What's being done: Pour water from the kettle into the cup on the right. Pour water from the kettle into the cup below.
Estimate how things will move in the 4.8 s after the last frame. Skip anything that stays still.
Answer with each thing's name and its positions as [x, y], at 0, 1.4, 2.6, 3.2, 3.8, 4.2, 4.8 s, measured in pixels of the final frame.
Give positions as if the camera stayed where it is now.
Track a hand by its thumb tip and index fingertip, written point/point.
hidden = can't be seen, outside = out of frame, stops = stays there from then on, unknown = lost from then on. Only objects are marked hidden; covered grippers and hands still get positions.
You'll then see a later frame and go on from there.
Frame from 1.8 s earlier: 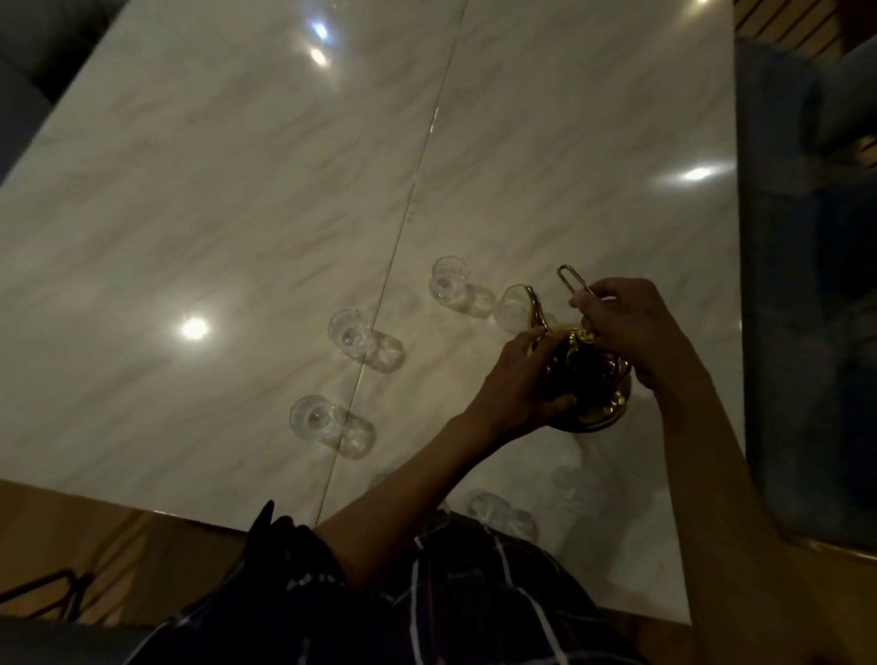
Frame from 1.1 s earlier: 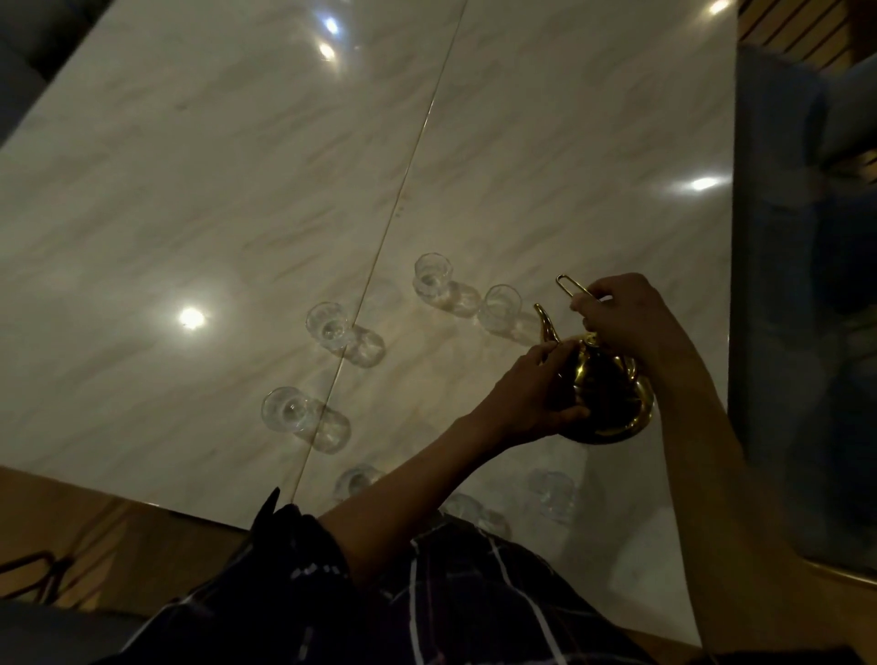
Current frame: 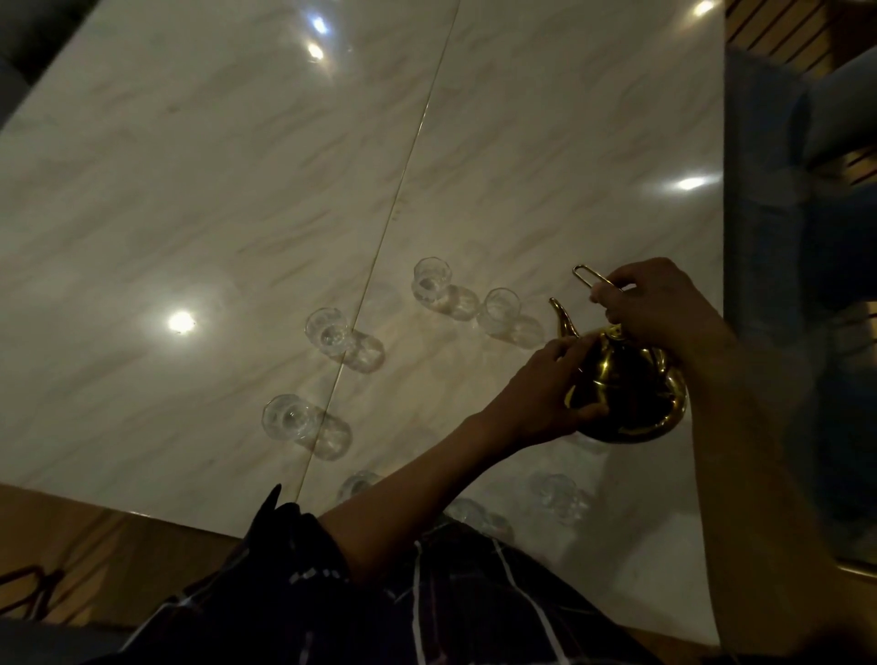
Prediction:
gold metal kettle: [628, 388] [633, 385] [632, 382] [626, 381] [612, 385] [600, 387] [604, 416]
left hand: [602, 408]/[597, 331] [606, 404]/[598, 325] [606, 400]/[598, 322] [601, 401]/[592, 323] [590, 400]/[582, 329] [578, 404]/[572, 332] [581, 430]/[586, 363]
right hand: [590, 285]/[591, 296] [587, 278]/[590, 292] [593, 275]/[597, 281] [586, 279]/[587, 291] [579, 284]/[580, 293] [573, 285]/[574, 294] [604, 326]/[596, 336]

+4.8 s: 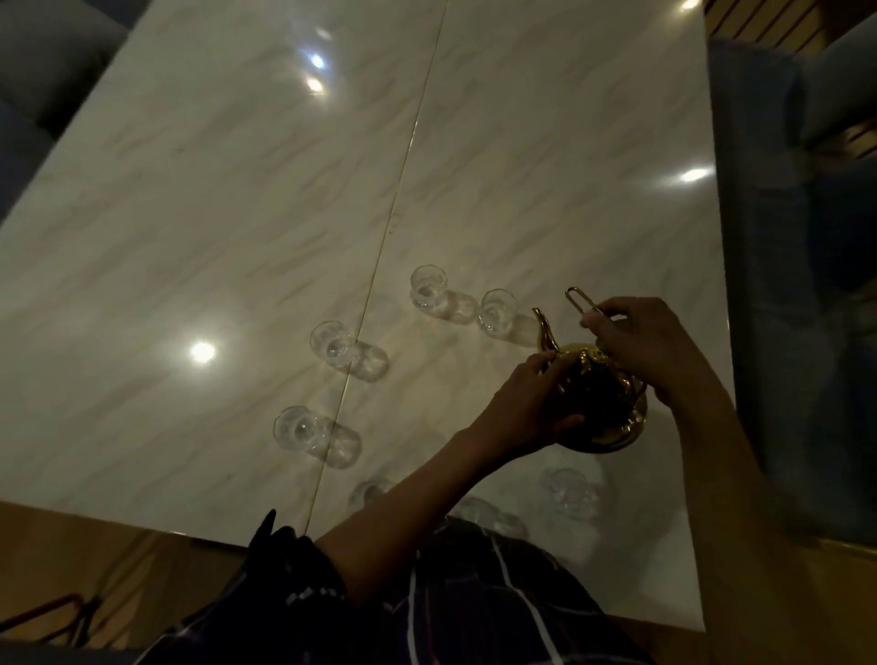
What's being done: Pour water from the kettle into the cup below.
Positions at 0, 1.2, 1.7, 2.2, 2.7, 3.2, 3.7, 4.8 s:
gold metal kettle: [596, 400] [700, 533] [715, 544] [728, 556] [732, 551] [733, 546] [735, 550] [739, 559]
left hand: [577, 417]/[576, 351] [662, 541]/[667, 465] [677, 552]/[678, 472] [681, 562]/[691, 481] [686, 561]/[693, 477] [689, 556]/[694, 473] [689, 560]/[693, 479] [692, 569]/[698, 482]
right hand: [586, 312]/[581, 322] [676, 425]/[670, 429] [689, 434]/[685, 442] [702, 443]/[696, 441] [698, 438]/[696, 433] [698, 434]/[697, 424] [703, 437]/[699, 429] [704, 443]/[704, 430]

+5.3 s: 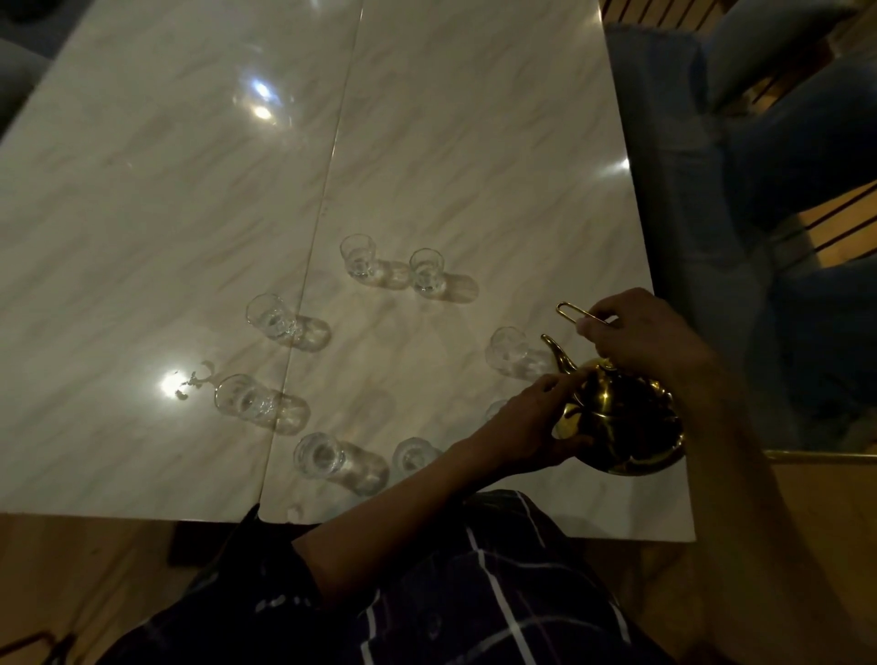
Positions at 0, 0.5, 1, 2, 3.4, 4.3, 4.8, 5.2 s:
gold metal kettle: [622, 418] [616, 420] [605, 420] [572, 480] [577, 568] [585, 575] stops
left hand: [587, 439]/[587, 363] [584, 439]/[582, 366] [579, 439]/[575, 373] [541, 493]/[560, 423] [533, 584]/[562, 491] [540, 586]/[570, 497] stops
right hand: [575, 318]/[582, 317] [572, 320]/[577, 320] [565, 325]/[569, 337] [579, 391]/[577, 399] [559, 439]/[569, 440] [565, 443]/[576, 444] stops

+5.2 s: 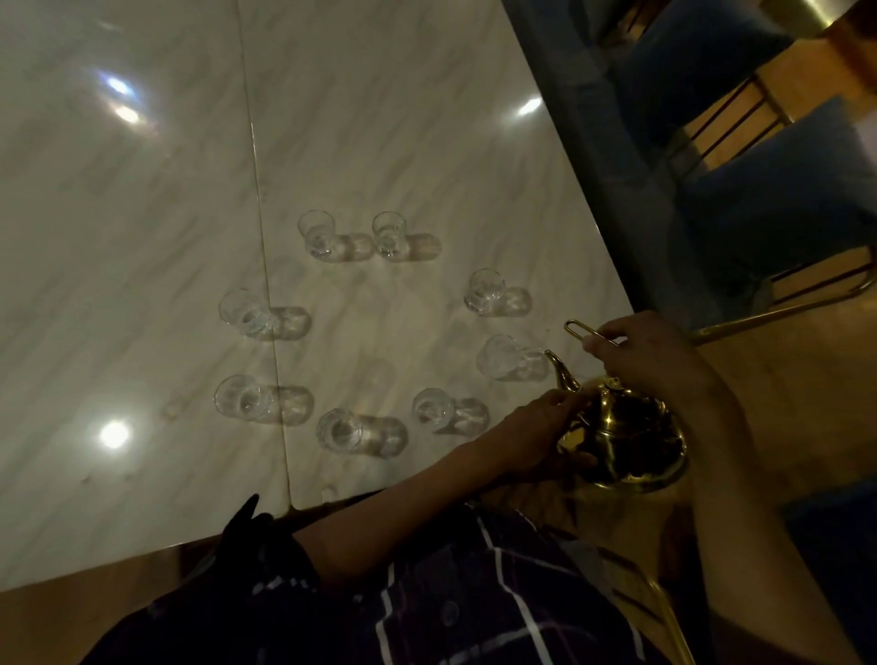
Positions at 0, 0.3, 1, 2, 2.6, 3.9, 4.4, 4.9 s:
gold metal kettle: [623, 435] [623, 434] [620, 424] [607, 418] [601, 417] [506, 480] [520, 508] [530, 520]
left hand: [586, 457]/[591, 383] [588, 456]/[592, 384] [585, 448]/[586, 375] [577, 441]/[579, 372] [571, 439]/[572, 381] [488, 501]/[490, 432] [487, 530]/[493, 451] [497, 545]/[502, 454]
right hand: [582, 335]/[586, 340] [581, 334]/[587, 337] [576, 328]/[583, 329] [567, 325]/[570, 330] [564, 331]/[565, 334] [474, 406]/[473, 409] [468, 415]/[475, 416] [469, 413]/[481, 413]

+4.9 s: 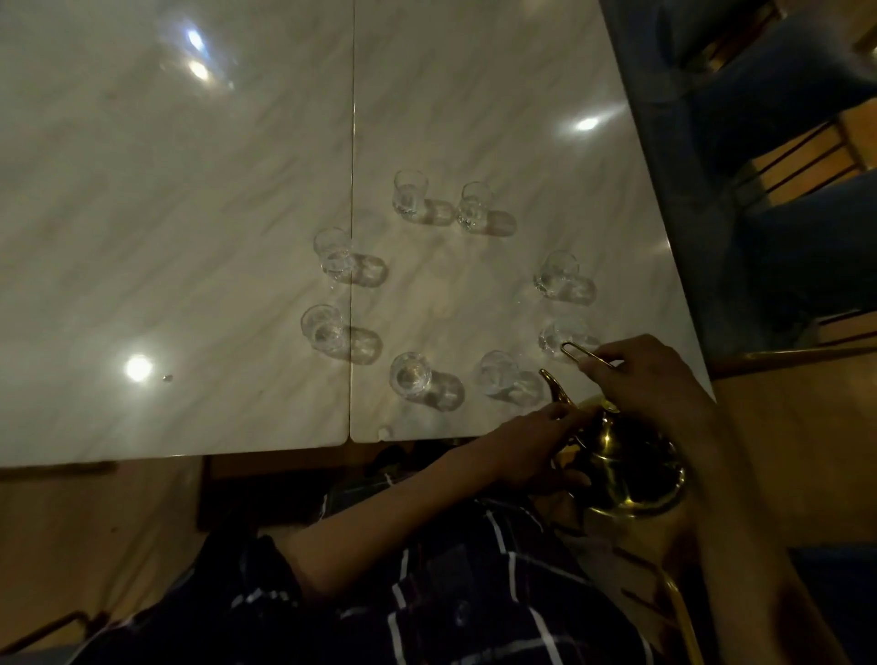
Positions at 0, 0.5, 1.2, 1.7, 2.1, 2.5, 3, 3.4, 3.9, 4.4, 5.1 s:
gold metal kettle: [622, 458] [637, 464] [645, 465] [649, 458] [654, 455] [651, 450] [647, 452] [636, 446] [634, 442] [643, 439] [637, 449]
left hand: [584, 478]/[595, 401] [594, 485]/[605, 405] [601, 485]/[612, 401] [602, 477]/[614, 396] [607, 474]/[619, 393] [605, 472]/[617, 390] [607, 475]/[616, 393] [595, 469]/[603, 387] [592, 464]/[601, 384] [597, 459]/[606, 383] [596, 468]/[604, 390]
right hand: [578, 353]/[581, 359] [589, 356]/[593, 361] [591, 356]/[598, 365] [595, 350]/[601, 356] [597, 348]/[605, 350] [595, 347]/[601, 350] [593, 346]/[597, 353] [579, 344]/[585, 348] [575, 339]/[581, 349] [586, 337]/[592, 340] [586, 347]/[589, 351]

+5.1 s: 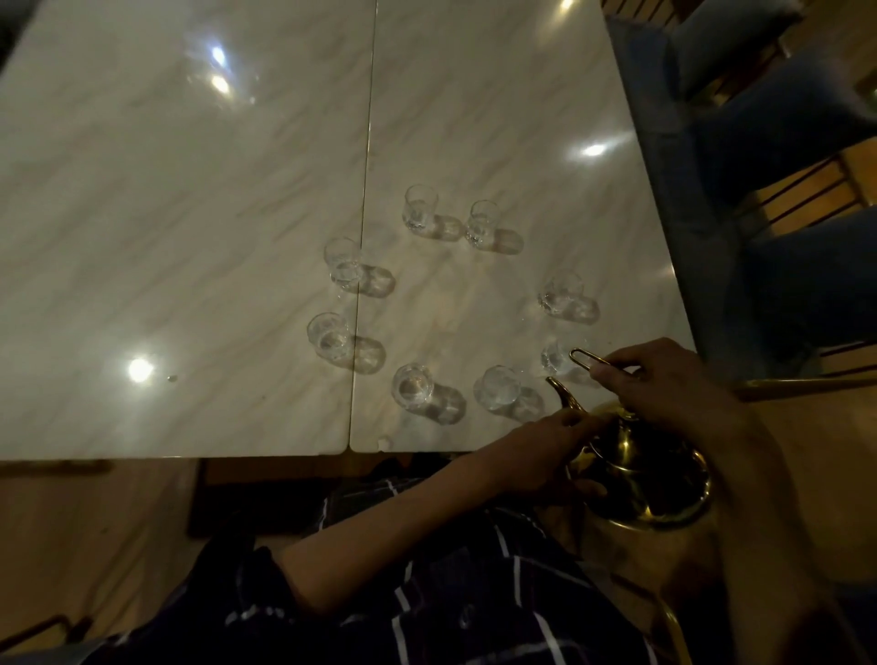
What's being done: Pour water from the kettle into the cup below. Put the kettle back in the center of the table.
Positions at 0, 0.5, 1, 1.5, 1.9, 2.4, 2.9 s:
gold metal kettle: [639, 468] [612, 475] [569, 433] [491, 339] [457, 302] [469, 290] [461, 282]
left hand: [597, 485]/[606, 408] [576, 494]/[587, 417] [550, 456]/[556, 390] [490, 363]/[472, 296] [457, 330]/[441, 270] [468, 325]/[460, 281] [462, 328]/[452, 277]
right hand: [590, 363]/[593, 368] [575, 371]/[578, 372] [573, 360]/[564, 377] [510, 286]/[495, 275] [479, 265]/[464, 253] [477, 262]/[474, 257] [468, 256]/[468, 258]

